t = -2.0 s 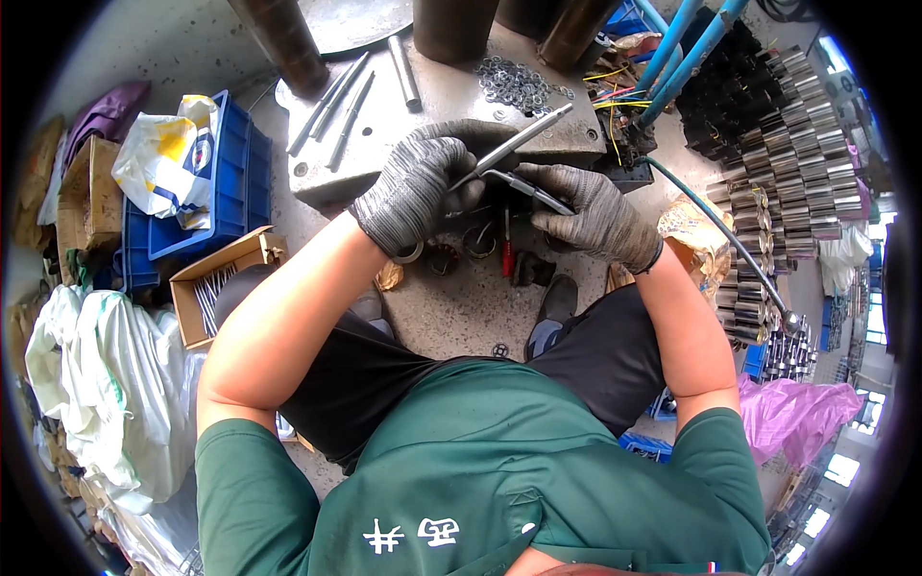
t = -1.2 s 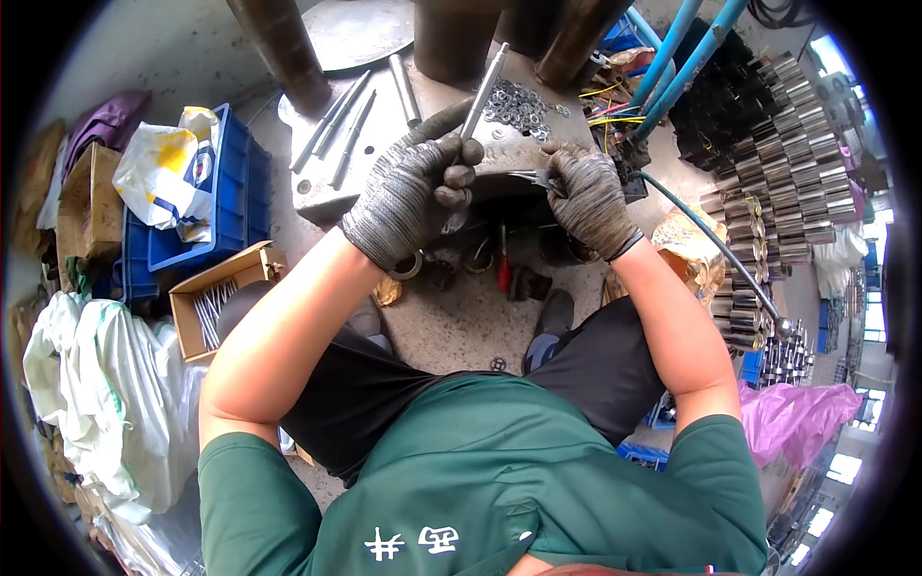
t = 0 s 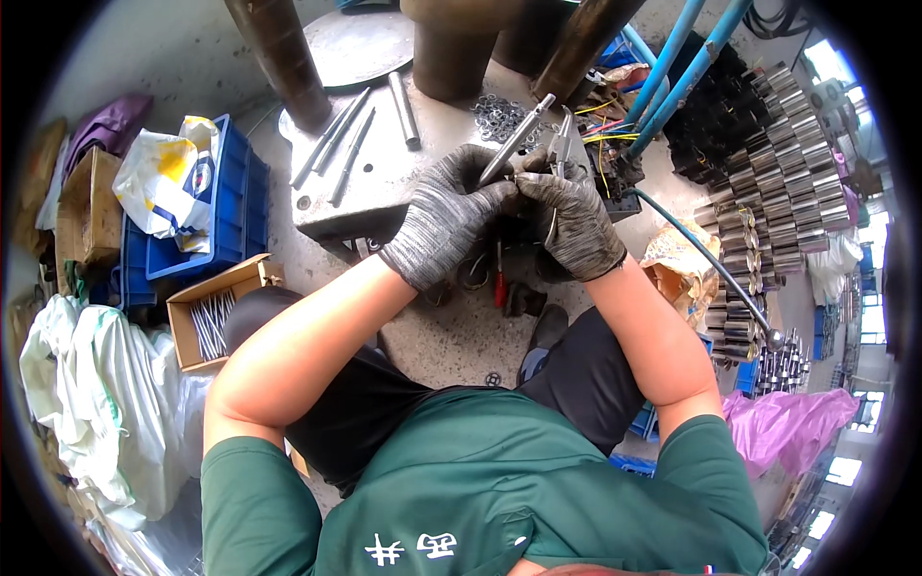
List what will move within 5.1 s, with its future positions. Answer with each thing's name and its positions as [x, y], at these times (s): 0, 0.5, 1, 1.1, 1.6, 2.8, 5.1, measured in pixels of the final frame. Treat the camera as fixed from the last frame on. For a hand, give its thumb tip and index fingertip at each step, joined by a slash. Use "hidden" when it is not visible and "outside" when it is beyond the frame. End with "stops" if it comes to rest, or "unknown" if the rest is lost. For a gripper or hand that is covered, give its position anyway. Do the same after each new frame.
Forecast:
bent-nose circlip pliers: [562, 156] [533, 162] [517, 174] [515, 176] [513, 183] [560, 208] [556, 133]
steel shaft with stepped tip: [510, 145] [445, 122] [420, 128] [420, 129] [428, 128] [489, 190] hidden
left hand: [516, 185]/[508, 172] [471, 152]/[471, 156] [456, 155]/[448, 152] [451, 156]/[444, 154] [456, 165]/[450, 165] [462, 216]/[481, 184] [355, 150]/[329, 121]
right hand: [528, 178]/[525, 171] [528, 204]/[530, 146] [545, 198]/[520, 152] [541, 199]/[516, 153] [543, 201]/[513, 159] [562, 238]/[540, 191] [547, 140]/[568, 118]

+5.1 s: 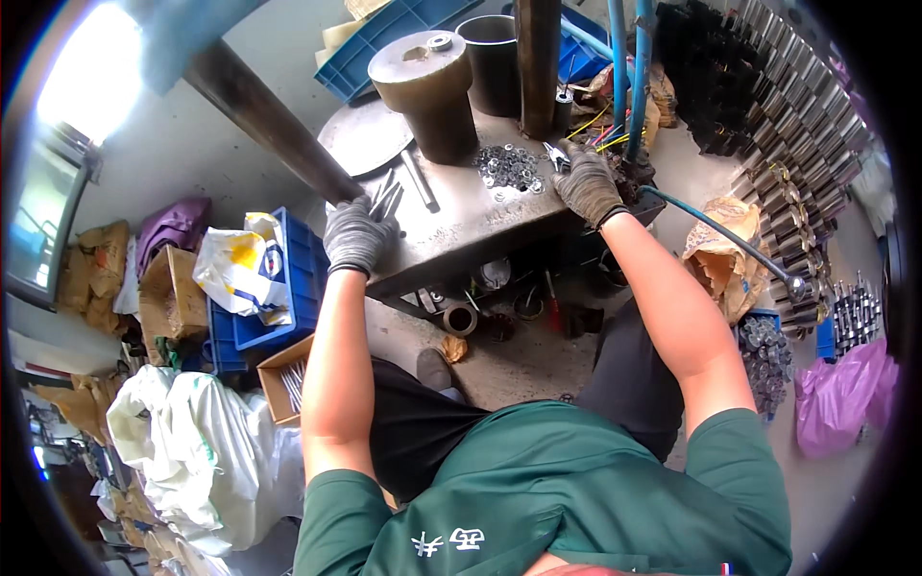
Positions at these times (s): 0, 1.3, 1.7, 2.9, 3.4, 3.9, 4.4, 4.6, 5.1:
bent-nose circlip pliers: [559, 158] [569, 178] stops
small bunch of steel shafts: [377, 206] [357, 224] [322, 234] [310, 384] hidden hidden hidden hidden hidden
brown paper sack: [725, 253] [725, 253] [725, 253] [725, 253] [725, 253] [725, 253] [743, 279] [732, 276] [719, 316]
left hand: [393, 221]/[367, 202] [358, 200]/[350, 185] [323, 204]/[312, 191] [317, 374]/[288, 379] [310, 390]/[301, 389] [256, 307]/[251, 297] [313, 251]/[313, 233] stops
right hand: [549, 168]/[564, 141] [606, 219]/[596, 204] [630, 271]/[619, 260] [631, 252]/[625, 243] [688, 277]/[687, 266] [675, 334]/[690, 330] [644, 351]/[649, 349] [654, 350]/[659, 351] [643, 422]/[652, 416]

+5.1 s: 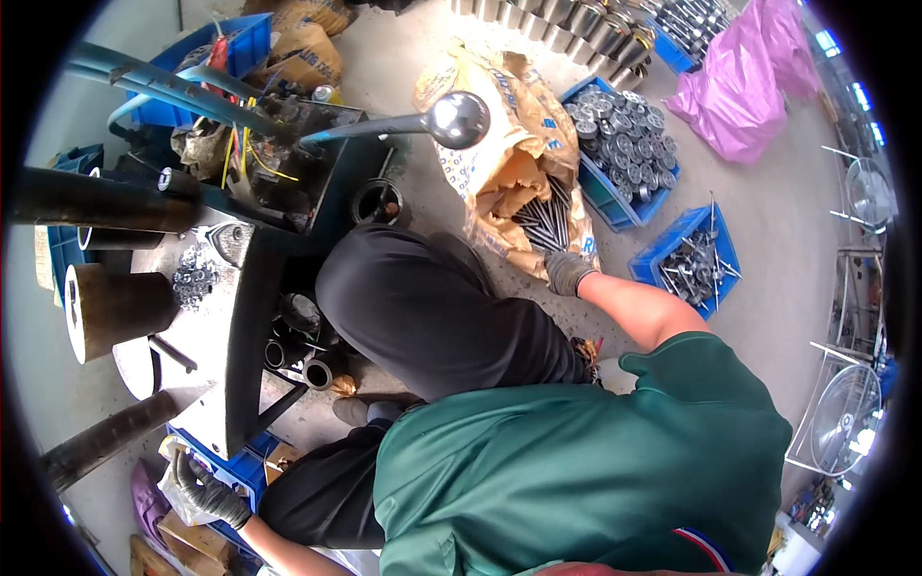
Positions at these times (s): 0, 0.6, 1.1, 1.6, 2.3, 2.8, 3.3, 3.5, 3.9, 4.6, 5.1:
brown paper sack: [507, 158] [508, 178] [508, 170] stops
left hand: [189, 462]/[179, 453] [187, 452]/[178, 442] [188, 449]/[180, 440] [192, 452]/[185, 444] [196, 452]/[191, 444] [198, 449]/[193, 441] [206, 460]/[202, 452] [203, 442]/[203, 438] [208, 453]/[205, 448] [217, 449]/[212, 442] [206, 437]/[202, 430]
right hand: [549, 286]/[554, 272] [531, 228]/[530, 219] [524, 219]/[524, 204] [509, 226]/[514, 206] [518, 236]/[530, 213] [528, 222]/[535, 203] [533, 232]/[541, 215] [540, 222]/[549, 207] [531, 218]/[540, 204] [527, 220]/[535, 208] [554, 250]/[568, 221]

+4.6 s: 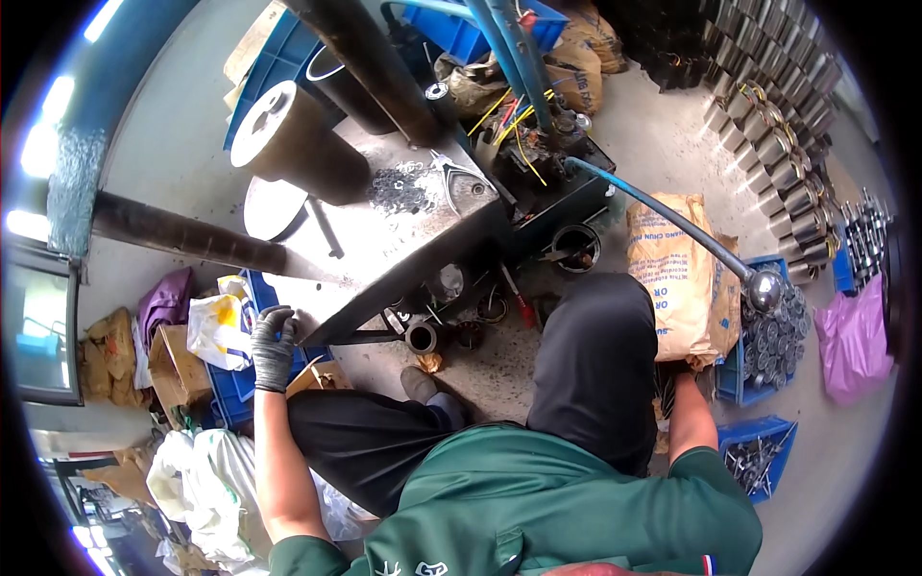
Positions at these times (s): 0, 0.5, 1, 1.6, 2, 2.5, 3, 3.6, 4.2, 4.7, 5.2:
large bundle of steel shafts: hidden hidden [692, 390] [721, 405] [759, 439] [449, 323] [337, 270] [330, 254] [314, 236] [304, 258] [315, 242]
left hand: [288, 324]/[289, 316] [293, 310]/[294, 303] [297, 296]/[302, 285] [332, 275]/[341, 264] [401, 322]/[406, 306] [434, 320]/[432, 283] [338, 298]/[352, 288] [326, 298]/[343, 291] [262, 348]/[284, 339] [283, 293]/[276, 274] [308, 262]/[297, 244]
right hand: [661, 339]/[672, 333] [664, 378]/[690, 362] [689, 373]/[702, 372] [740, 379]/[736, 383] [757, 444]/[753, 414] [450, 362]/[437, 325] [326, 250]/[330, 257] [326, 227]/[330, 237] [305, 248]/[305, 228] [297, 259]/[286, 221] [320, 260]/[318, 241]

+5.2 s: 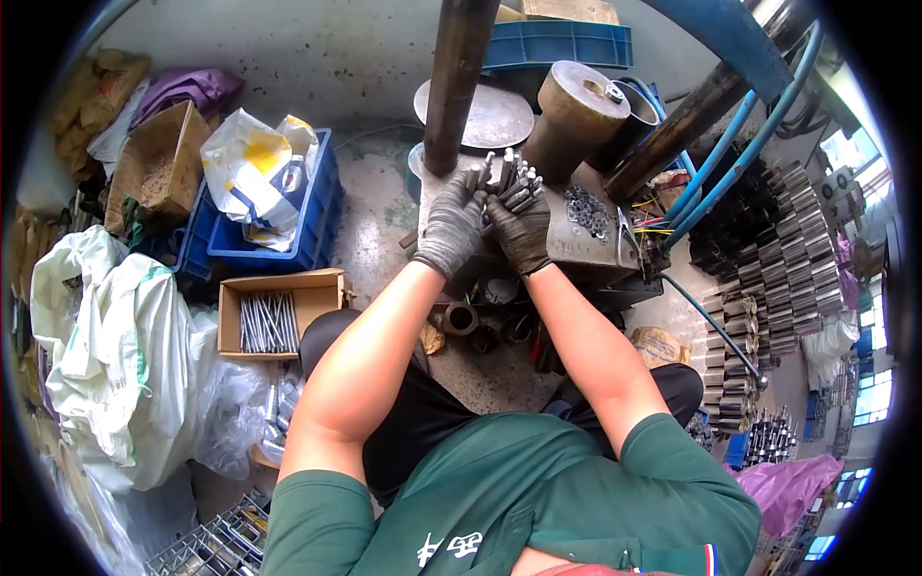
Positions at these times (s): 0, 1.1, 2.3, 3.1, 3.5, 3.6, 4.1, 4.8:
bent-nose circlip pliers: [625, 235] [625, 235] [605, 225] [650, 238] [658, 253] [656, 255] [638, 247] [600, 255]
steel shaft with stepped tip: hidden hidden [424, 183] [565, 234] [567, 257] [558, 264] [557, 216] [551, 207]
left hand: [481, 191]/[481, 169] [480, 192]/[478, 171] [407, 177]/[402, 147] [560, 237]/[565, 222] [567, 266]/[564, 249] [558, 266]/[558, 256] [557, 220]/[558, 213] [563, 230]/[558, 227]
right hand: [486, 198]/[499, 184] [560, 210]/[550, 185] [602, 216]/[614, 208] [656, 232]/[639, 229] [656, 249]/[644, 243] [655, 251]/[643, 245] [635, 261]/[625, 238] [613, 274]/[610, 239]

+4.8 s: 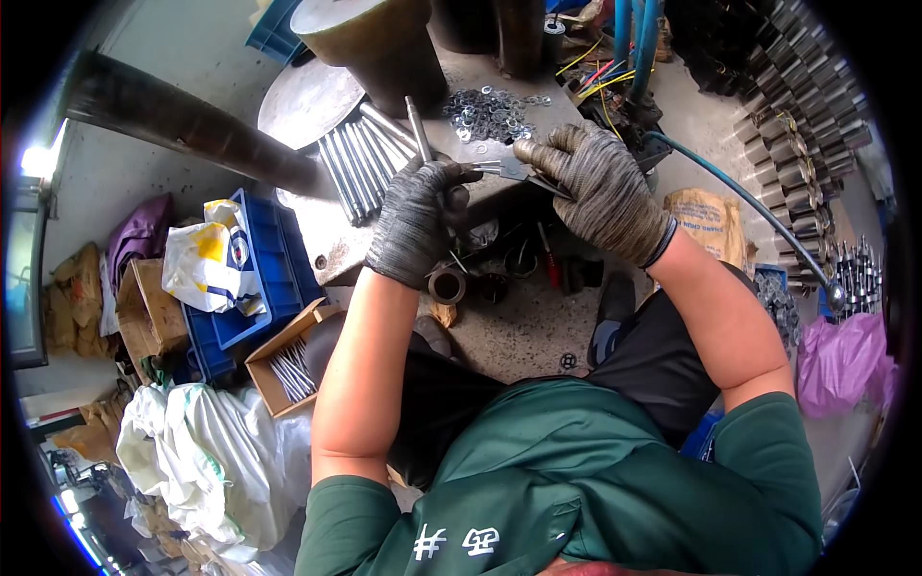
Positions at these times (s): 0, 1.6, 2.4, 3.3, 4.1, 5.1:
bent-nose circlip pliers: [524, 173] [539, 198] [537, 207] [561, 175] [588, 134] [515, 191]
steel shaft with stepped tip: [425, 153] [484, 180] [486, 175] [453, 154] [505, 208] [427, 187]
left hand: [457, 168]/[452, 168] [459, 199]/[479, 180] [458, 208]/[484, 168] [454, 173]/[461, 127] [502, 202]/[498, 193] [450, 181]/[447, 188]
right hand: [555, 190]/[521, 147] [557, 227]/[525, 186] [559, 231]/[520, 189] [565, 214]/[545, 193] [584, 166]/[566, 137] [557, 211]/[513, 167]

